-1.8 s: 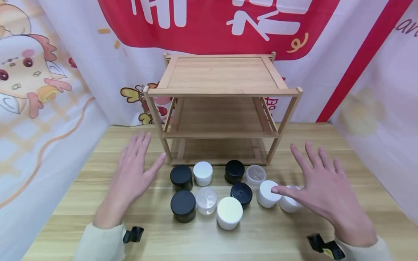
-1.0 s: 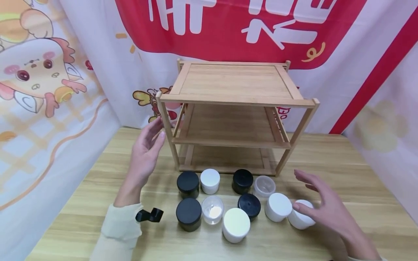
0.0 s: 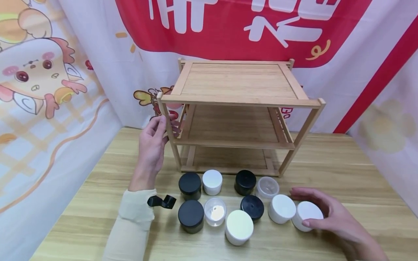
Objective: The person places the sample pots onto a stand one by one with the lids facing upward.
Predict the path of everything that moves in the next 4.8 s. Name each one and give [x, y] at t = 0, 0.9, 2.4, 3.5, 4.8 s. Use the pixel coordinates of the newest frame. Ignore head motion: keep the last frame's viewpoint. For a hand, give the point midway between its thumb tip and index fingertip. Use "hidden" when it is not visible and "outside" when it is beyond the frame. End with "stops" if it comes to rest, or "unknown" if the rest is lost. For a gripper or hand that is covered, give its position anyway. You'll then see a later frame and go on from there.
white plastic sample pot: [307, 217] [307, 217] [307, 214] [310, 202] [290, 143]
right hand: [295, 204] [299, 212] [299, 210] [303, 200] [284, 139]

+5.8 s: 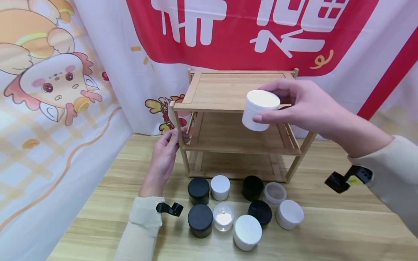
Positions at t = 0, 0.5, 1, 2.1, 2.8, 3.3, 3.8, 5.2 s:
white plastic sample pot: [260, 111] [240, 96] [228, 88] [214, 76] [210, 71] [209, 70] stops
right hand: [253, 104] [232, 91] [223, 82] [211, 71] [210, 65] [207, 66] [208, 65] [219, 67]

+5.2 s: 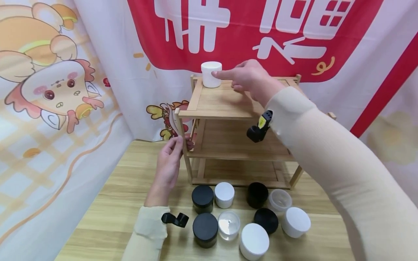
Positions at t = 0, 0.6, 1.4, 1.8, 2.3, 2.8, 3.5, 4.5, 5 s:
right hand: [222, 73] [232, 80] [268, 94] [288, 123] [298, 163] [301, 182] [294, 206] [293, 214] [294, 219]

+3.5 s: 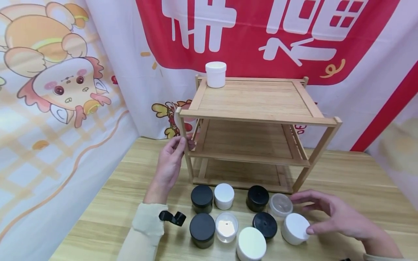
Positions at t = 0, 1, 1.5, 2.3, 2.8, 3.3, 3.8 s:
white plastic sample pot: [295, 229] [295, 229] [295, 229] [296, 227] [298, 226] [300, 223] [304, 217]
right hand: [296, 212] [294, 221] [295, 225] [294, 225] [297, 221] [298, 219] [303, 214]

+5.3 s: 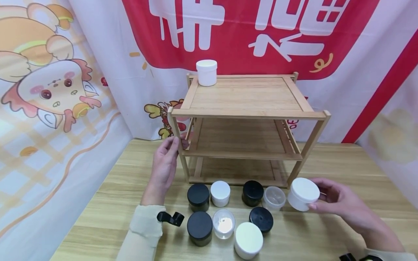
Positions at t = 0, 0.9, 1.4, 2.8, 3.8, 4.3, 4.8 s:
white plastic sample pot: [303, 195] [295, 172] [290, 163] [283, 138] [276, 116] [256, 106] [245, 103]
right hand: [303, 194] [296, 171] [291, 161] [285, 135] [279, 115] [257, 104] [245, 102]

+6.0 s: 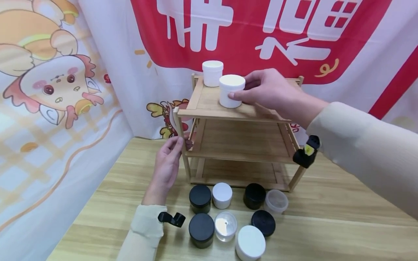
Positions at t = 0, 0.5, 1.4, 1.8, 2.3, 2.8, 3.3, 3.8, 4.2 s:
white plastic sample pot: [231, 91] [217, 85] [211, 83] stops
right hand: [231, 90] [217, 84] [210, 82] [210, 82] [211, 83] [219, 81] [250, 76] [289, 97] [301, 130]

